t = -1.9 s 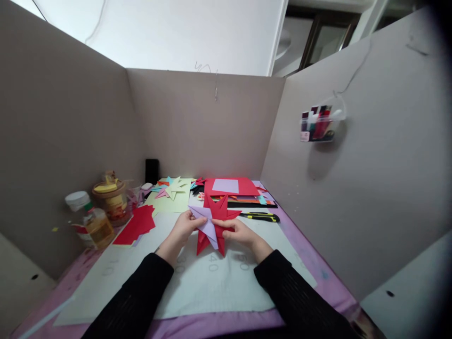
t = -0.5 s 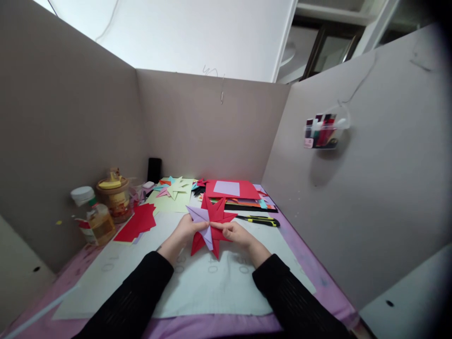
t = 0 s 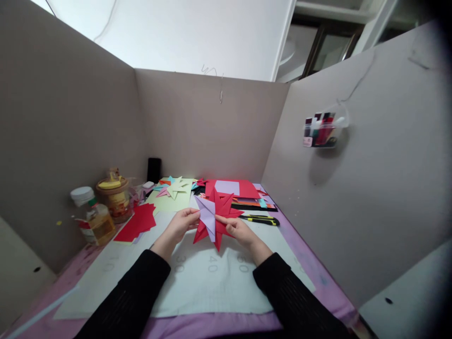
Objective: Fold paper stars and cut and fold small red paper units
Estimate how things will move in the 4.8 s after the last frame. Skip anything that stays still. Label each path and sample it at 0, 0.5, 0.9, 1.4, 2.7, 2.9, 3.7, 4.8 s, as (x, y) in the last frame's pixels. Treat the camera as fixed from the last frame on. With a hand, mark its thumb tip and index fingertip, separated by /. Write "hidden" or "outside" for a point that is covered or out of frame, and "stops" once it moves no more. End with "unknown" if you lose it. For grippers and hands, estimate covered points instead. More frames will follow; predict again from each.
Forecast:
red and lilac origami star: (215, 218) (218, 211) (218, 211) (219, 209) (205, 220) (202, 215) (207, 227) (222, 212)
left hand: (203, 215)/(201, 214) (212, 217)/(203, 210) (215, 230)/(203, 208) (204, 217)/(198, 203) (203, 218)/(201, 210) (199, 215)/(197, 207) (207, 226)/(206, 219) (203, 214)/(199, 205)
right hand: (227, 227)/(214, 217) (224, 226)/(216, 213) (224, 225)/(216, 212) (227, 220)/(218, 210) (229, 224)/(219, 206) (234, 216)/(233, 198) (217, 229)/(205, 222) (224, 214)/(219, 211)

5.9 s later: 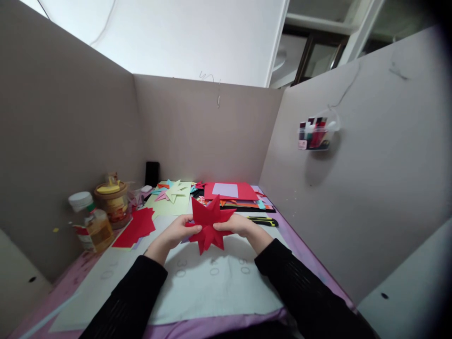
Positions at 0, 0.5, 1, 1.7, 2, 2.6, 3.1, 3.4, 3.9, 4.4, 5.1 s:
red and lilac origami star: (209, 223) (210, 229) (209, 227) (207, 225) (207, 224) (208, 219) (210, 219) (214, 221) (219, 234) (214, 222) (213, 223)
left hand: (203, 229)/(208, 222) (190, 217)/(205, 221) (206, 232)/(207, 224) (205, 230)/(207, 221) (201, 232)/(207, 219) (206, 228)/(206, 220) (208, 228)/(209, 222) (209, 230)/(213, 222) (209, 240)/(218, 230) (209, 226)/(213, 221) (209, 223)/(208, 218)
right hand: (215, 228)/(209, 220) (216, 229)/(211, 219) (215, 225)/(215, 218) (216, 220)/(218, 220) (217, 220)/(220, 221) (219, 217)/(220, 216) (219, 217)/(219, 211) (221, 217)/(223, 218) (225, 222)/(232, 209) (219, 218)/(224, 216) (220, 216)/(222, 214)

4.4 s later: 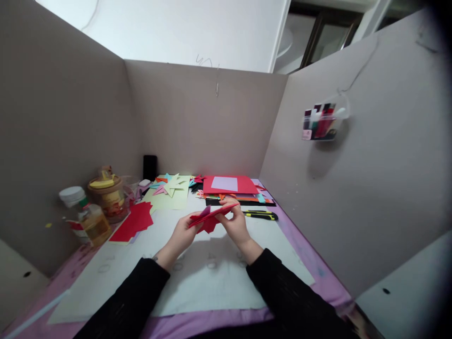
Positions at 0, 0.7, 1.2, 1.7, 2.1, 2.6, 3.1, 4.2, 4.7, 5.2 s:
red and lilac origami star: (211, 217) (210, 217) (212, 214) (213, 215) (211, 215) (210, 216) (201, 229) stops
left hand: (206, 221)/(210, 216) (206, 218)/(205, 212) (206, 218)/(204, 211) (204, 222)/(205, 224) (203, 226)/(212, 220) (206, 219)/(195, 204) (197, 215)/(193, 213) (196, 239)/(194, 220) (199, 242)/(195, 220) (194, 227)/(187, 211)
right hand: (217, 212)/(221, 210) (217, 210)/(219, 208) (216, 209)/(218, 204) (215, 209)/(217, 205) (215, 210)/(215, 206) (217, 213)/(215, 209) (209, 223)/(208, 219) (204, 250)/(198, 230) (201, 257)/(195, 235) (215, 215)/(218, 209)

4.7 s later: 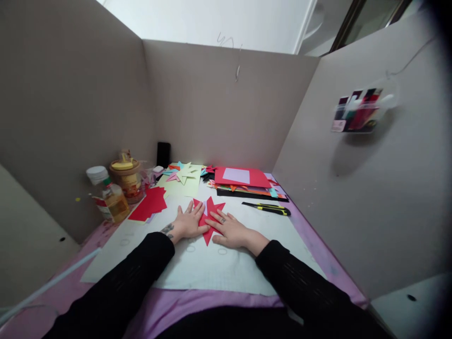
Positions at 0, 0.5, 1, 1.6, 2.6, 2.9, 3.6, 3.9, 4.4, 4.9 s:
red and lilac origami star: (208, 218) (210, 218) (211, 219) (212, 210) (201, 193) (210, 203) (212, 208) (210, 205) (209, 202) (208, 199)
left hand: (210, 227)/(206, 206) (206, 213)/(198, 197) (208, 225)/(199, 202) (205, 211)/(201, 191) (198, 198)/(205, 198) (205, 207)/(210, 203) (205, 212)/(209, 207) (204, 209)/(207, 204) (205, 205)/(207, 199) (205, 203)/(207, 199)
right hand: (212, 241)/(206, 220) (226, 203)/(230, 198) (222, 203)/(222, 207) (217, 208)/(215, 205) (212, 216)/(204, 207) (233, 196)/(233, 190) (229, 202)/(232, 205) (236, 194)/(233, 199) (230, 200)/(229, 198) (219, 206)/(216, 198)

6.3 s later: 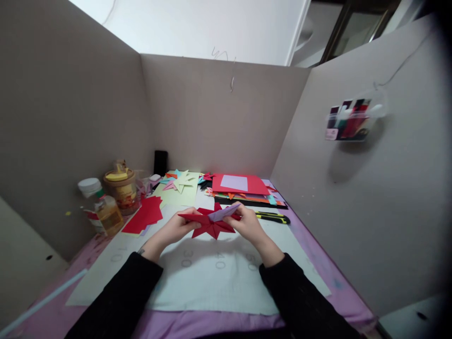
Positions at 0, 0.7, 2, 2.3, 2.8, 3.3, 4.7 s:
red and lilac origami star: (211, 220) (211, 218) (216, 208) (210, 212) (214, 214) stops
left hand: (202, 224)/(204, 223) (201, 221)/(196, 224) (206, 217)/(201, 199) (197, 209)/(189, 194) (203, 216)/(203, 208) (203, 216)/(201, 203) (202, 213)/(199, 215)
right hand: (225, 217)/(227, 212) (229, 219)/(223, 220) (223, 208)/(219, 203) (222, 214)/(216, 209) (223, 213)/(221, 206) (222, 216)/(217, 211) (221, 213)/(218, 209)

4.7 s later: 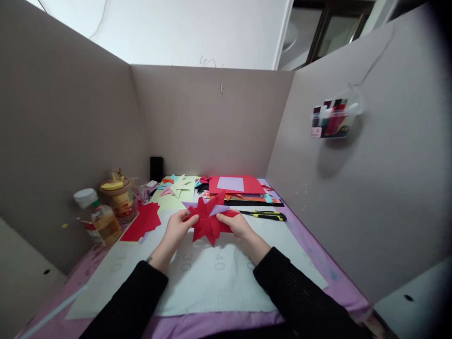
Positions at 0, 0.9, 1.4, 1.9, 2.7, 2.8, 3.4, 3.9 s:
right hand: (217, 214)/(215, 212) (215, 220)/(214, 218) (215, 226)/(209, 221) (214, 229)/(209, 226) (219, 214)/(229, 192) (219, 214)/(228, 192) (218, 218)/(228, 193) (220, 213)/(235, 190)

